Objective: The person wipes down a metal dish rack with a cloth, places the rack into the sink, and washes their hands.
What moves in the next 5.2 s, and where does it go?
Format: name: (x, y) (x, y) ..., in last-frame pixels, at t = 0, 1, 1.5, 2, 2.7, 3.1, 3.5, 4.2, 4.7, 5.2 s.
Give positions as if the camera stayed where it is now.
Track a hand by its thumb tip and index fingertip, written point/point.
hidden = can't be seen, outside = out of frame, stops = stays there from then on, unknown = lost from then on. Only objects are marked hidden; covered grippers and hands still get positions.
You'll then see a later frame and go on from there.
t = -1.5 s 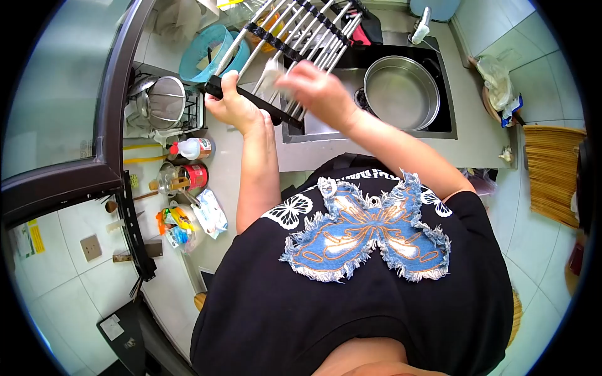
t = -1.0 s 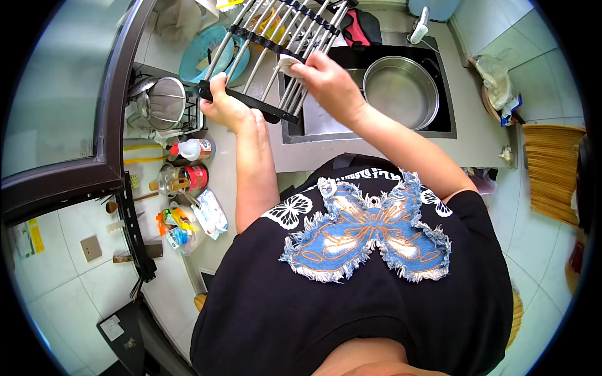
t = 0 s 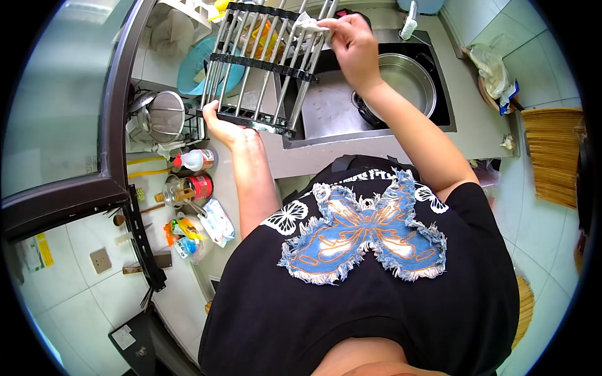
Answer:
black and steel dish rack: (263, 64) (282, 59) (296, 61) (312, 60) (311, 61) (277, 54) (285, 50) (300, 53) (303, 55) (315, 66)
small white wiping cloth: (309, 23) (342, 67) (343, 73) (350, 80) (348, 79) (355, 56) (340, 41) (343, 10) (323, 16) (338, 29)
left hand: (211, 100)/(219, 101) (215, 101)/(212, 102) (242, 106)/(199, 97) (258, 109)/(207, 92) (268, 113)/(205, 97) (232, 99)/(197, 98) (234, 96)/(217, 95) (254, 88)/(224, 83) (289, 100)/(228, 78) (301, 108)/(245, 82)
right hand: (335, 33)/(323, 21) (343, 63)/(335, 64) (340, 69)/(335, 71) (349, 70)/(345, 73) (345, 70)/(344, 73) (359, 57)/(354, 52) (335, 41)/(341, 34) (332, 6)/(341, 1) (315, 17)/(320, 12) (332, 27)/(336, 22)

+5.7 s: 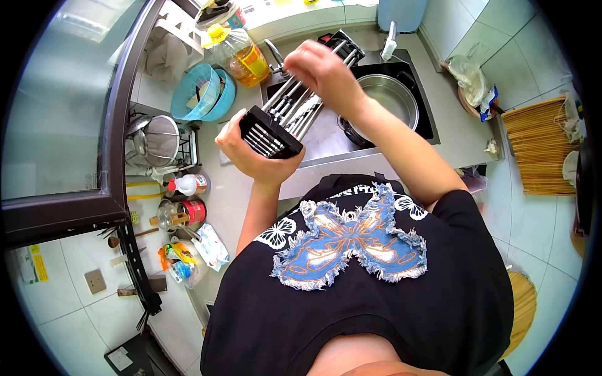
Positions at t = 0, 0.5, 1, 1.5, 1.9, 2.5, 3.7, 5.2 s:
black and steel dish rack: (296, 99) (292, 108) (286, 96) (292, 90) (283, 76) (247, 80) (261, 96) (238, 96)
small white wiping cloth: (342, 83) (359, 102) (356, 102) (354, 115) (338, 121) (314, 138) hidden (273, 114)
left hand: (298, 134)/(244, 112) (312, 156)/(283, 134) (282, 148)/(284, 139) (221, 145)/(243, 124) (294, 139)/(280, 113) (251, 99)/(235, 93) (262, 99)/(237, 86) (241, 108)/(209, 97)
right hand: (290, 70)/(292, 65) (346, 63)/(337, 84) (348, 77)/(334, 86) (351, 88)/(340, 88) (340, 93)/(328, 89) (299, 109)/(287, 122) (301, 101)/(298, 99) (288, 125)/(280, 120)

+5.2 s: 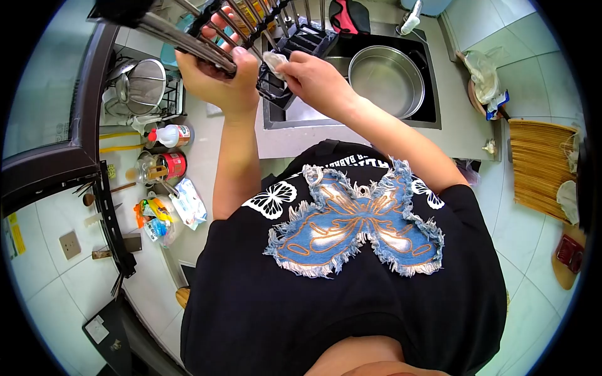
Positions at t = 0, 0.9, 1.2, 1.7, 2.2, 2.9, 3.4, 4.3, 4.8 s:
black and steel dish rack: (240, 33) (233, 33) (232, 37) (216, 32) (229, 33) (244, 44) (266, 43) (273, 35) (264, 42)
small white wiping cloth: (275, 63) (262, 69) (277, 77) (269, 82) (289, 51) (307, 24) outside (308, 6) (289, 12)
left hand: (242, 47)/(203, 32) (234, 60)/(211, 39) (231, 66)/(200, 37) (222, 55)/(196, 33) (224, 57)/(195, 39) (210, 51)/(204, 48) (239, 34)/(225, 37) (263, 26)/(241, 29) (234, 38)/(228, 42)
right hand: (289, 78)/(281, 71) (269, 88)/(265, 85) (297, 89)/(290, 88) (290, 103)/(281, 99) (305, 53)/(311, 52) (316, 39)/(322, 30) (303, 6)/outside (320, 18)/(322, 17) (303, 4)/outside

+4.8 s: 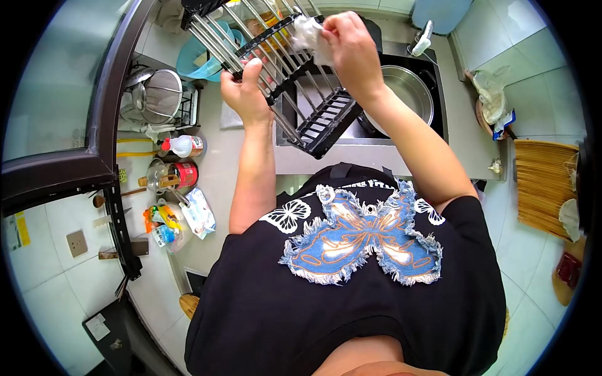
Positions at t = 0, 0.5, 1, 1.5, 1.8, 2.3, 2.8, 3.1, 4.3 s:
black and steel dish rack: (282, 66) (283, 61) (295, 55) (298, 49) (290, 43) (283, 51) (277, 82) (309, 110) (311, 132)
small white wiping cloth: (309, 38) (290, 27) (256, 23) (262, 16) (279, 42) (291, 44) (416, 109) (456, 149) (484, 170)
left hand: (254, 60)/(247, 63) (257, 65)/(251, 58) (266, 57)/(262, 48) (277, 50)/(268, 40) (261, 51)/(256, 45) (260, 58)/(253, 53) (245, 99)/(256, 96) (271, 111)/(292, 114) (286, 110)/(295, 121)
right hand: (322, 30)/(327, 27) (283, 42)/(285, 36) (262, 38)/(260, 28) (263, 40)/(262, 25) (286, 60)/(285, 52) (283, 69)/(284, 65) (429, 106)/(414, 95) (468, 144)/(464, 140) (405, 127)/(402, 122)

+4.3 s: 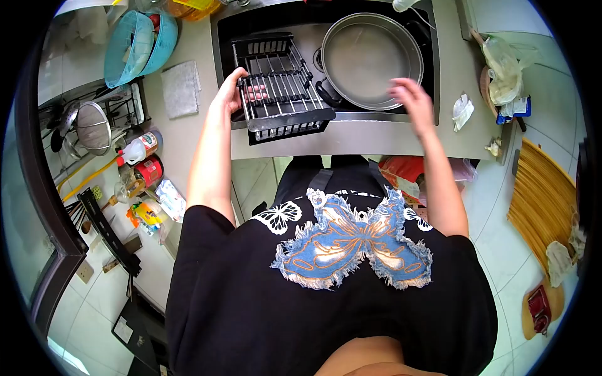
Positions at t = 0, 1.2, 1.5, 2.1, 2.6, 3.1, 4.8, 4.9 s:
black and steel dish rack: (279, 89) (296, 61) (315, 68) (309, 74) (306, 62) (290, 83) (294, 81) (296, 82)
left hand: (246, 69)/(258, 78) (301, 56)/(268, 32) (324, 55)/(300, 27) (306, 44)/(291, 34) (301, 35)/(286, 21) (240, 75)/(246, 79) (280, 80)/(231, 77) (283, 79)/(233, 71)
right hand: (396, 89)/(392, 81) (402, 82)/(400, 80) (388, 62)/(378, 65) (408, 78)/(411, 76) (311, 75)/(301, 84) (410, 83)/(407, 86) (406, 82)/(402, 80) (391, 66)/(380, 63)

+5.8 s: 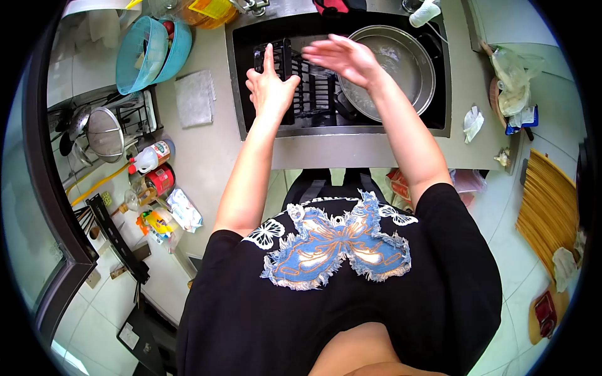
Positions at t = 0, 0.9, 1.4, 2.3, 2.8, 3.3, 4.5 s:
black and steel dish rack: (301, 85) (277, 71) (269, 74) (263, 89) (284, 86) (298, 77) (299, 72)
left hand: (295, 81)/(266, 47) (273, 80)/(224, 70) (271, 111)/(218, 87) (243, 112)/(212, 111) (241, 120)/(257, 116) (257, 95)/(272, 89) (242, 90)/(244, 92)
right hand: (333, 36)/(313, 45) (322, 66)/(310, 80) (398, 77)/(398, 76) (390, 79)/(379, 78) (382, 65)/(378, 60) (346, 60)/(335, 71) (405, 82)/(403, 83)

